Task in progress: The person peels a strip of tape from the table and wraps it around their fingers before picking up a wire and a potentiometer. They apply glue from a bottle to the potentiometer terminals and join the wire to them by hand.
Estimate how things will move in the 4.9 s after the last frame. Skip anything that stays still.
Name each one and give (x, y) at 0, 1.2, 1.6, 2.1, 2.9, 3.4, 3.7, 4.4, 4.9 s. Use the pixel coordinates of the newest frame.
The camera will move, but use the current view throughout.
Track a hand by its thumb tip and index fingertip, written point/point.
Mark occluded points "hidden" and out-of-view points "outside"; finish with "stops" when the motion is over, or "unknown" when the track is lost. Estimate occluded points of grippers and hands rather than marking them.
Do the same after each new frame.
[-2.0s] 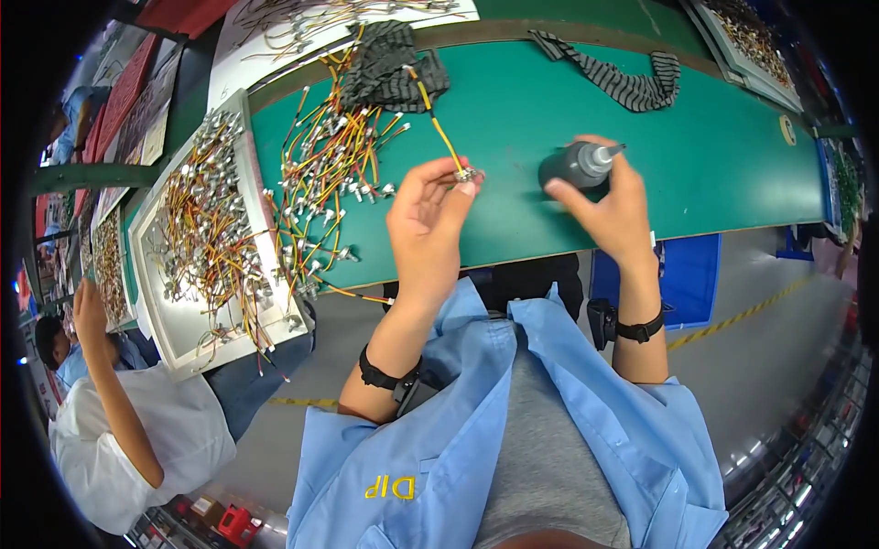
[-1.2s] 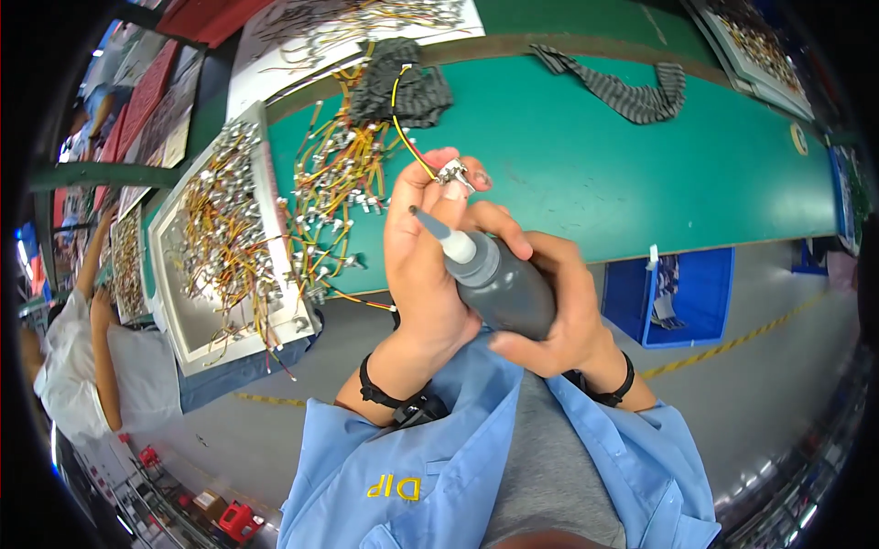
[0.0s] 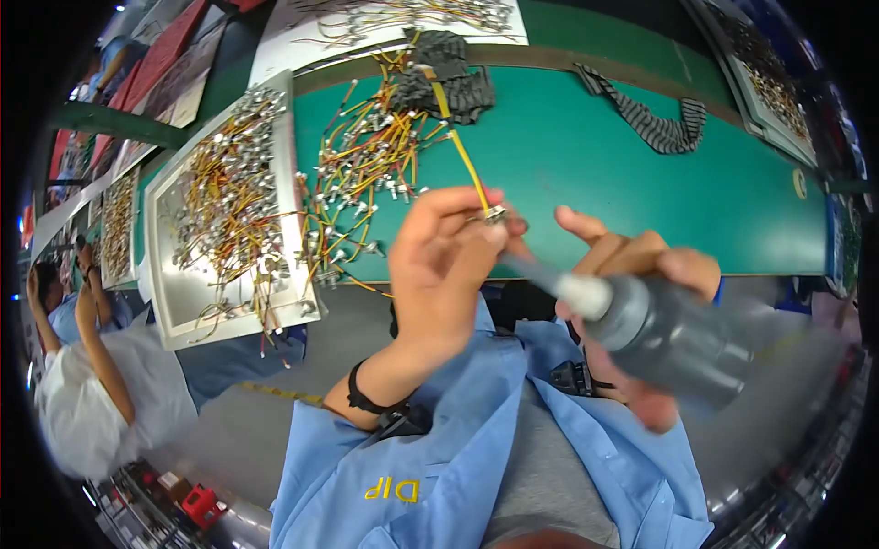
dark glue bottle with nozzle: (662, 336) (675, 293) (666, 354) (674, 362) (672, 363) (674, 358) stops
potentiometer with yellow, red and black wires: (492, 211) (509, 268) (504, 294) (515, 310) (513, 309) (510, 308) stops
left hand: (498, 231)/(496, 193) (503, 285)/(509, 250) (501, 308)/(494, 272) (512, 318)/(510, 287) (510, 318)/(505, 285) (508, 318)/(508, 285) stops
right hand: (600, 428)/(666, 280) (676, 379)/(629, 212) (666, 446)/(671, 285) (670, 461)/(674, 304) (664, 455)/(672, 310) stops

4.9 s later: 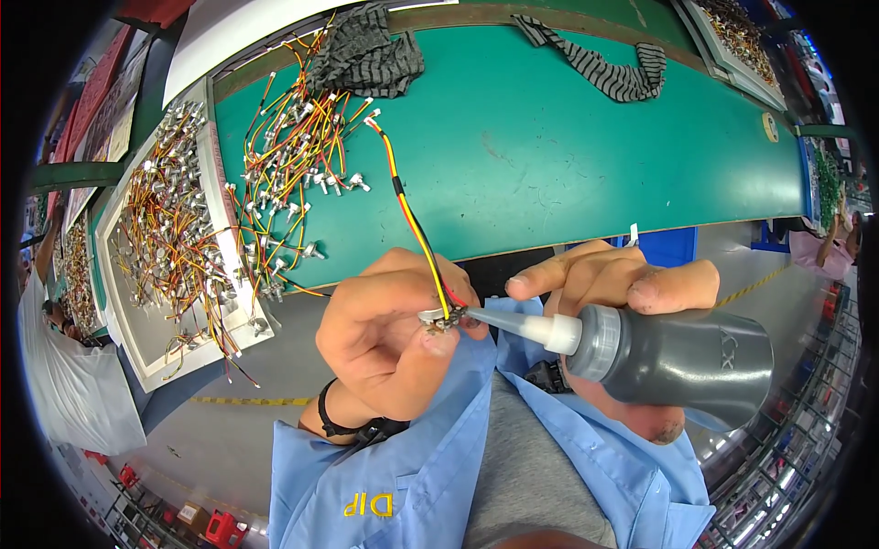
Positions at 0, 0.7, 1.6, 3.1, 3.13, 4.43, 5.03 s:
dark glue bottle with nozzle: (666, 357) (668, 356) (671, 197) (689, 211) (689, 210) (698, 222) (670, 183)
potentiometer with yellow, red and black wires: (442, 314) (442, 316) (448, 274) outside outside hidden hidden
left hand: (444, 327)/(430, 291) (444, 330)/(434, 294) (437, 304)/(434, 248) outside outside outside (287, 113)/(281, 109)
right hand: (646, 463)/(653, 295) (652, 459)/(652, 296) (722, 216)/(640, 163) (707, 220)/(675, 189) (707, 220)/(676, 188) (708, 227)/(683, 195) (697, 191)/(650, 156)

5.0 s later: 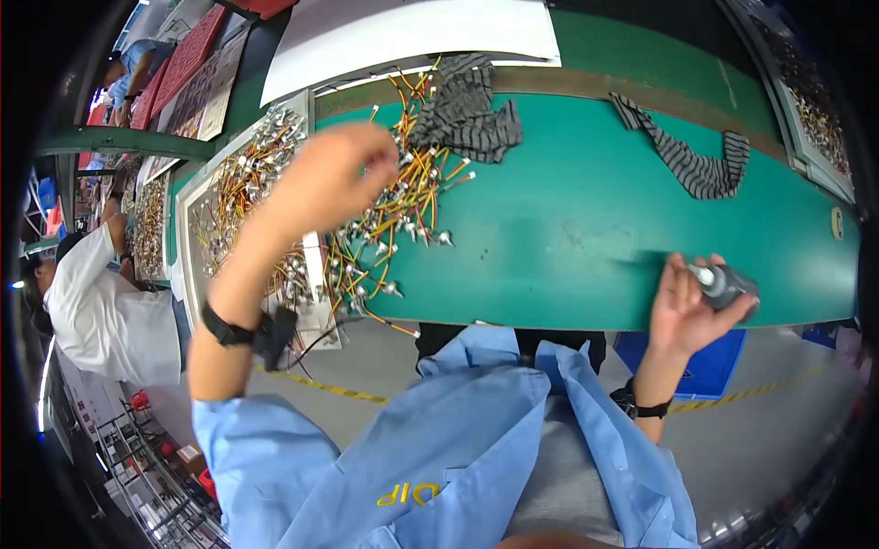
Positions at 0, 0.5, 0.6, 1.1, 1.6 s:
dark glue bottle with nozzle: (725, 287) (676, 292) (672, 290) (651, 269) (650, 265)
potentiometer with yellow, red and black wires: (445, 239) (445, 239) (471, 242) (521, 275) (547, 277)
left hand: (388, 163)/(382, 156) (450, 253)/(446, 245) (457, 258)/(456, 246) (510, 287)/(519, 272) (537, 295)/(559, 270)
right hand: (747, 300)/(714, 257) (706, 297)/(655, 261) (699, 291)/(645, 259) (688, 264)/(634, 250) (676, 255)/(646, 256)

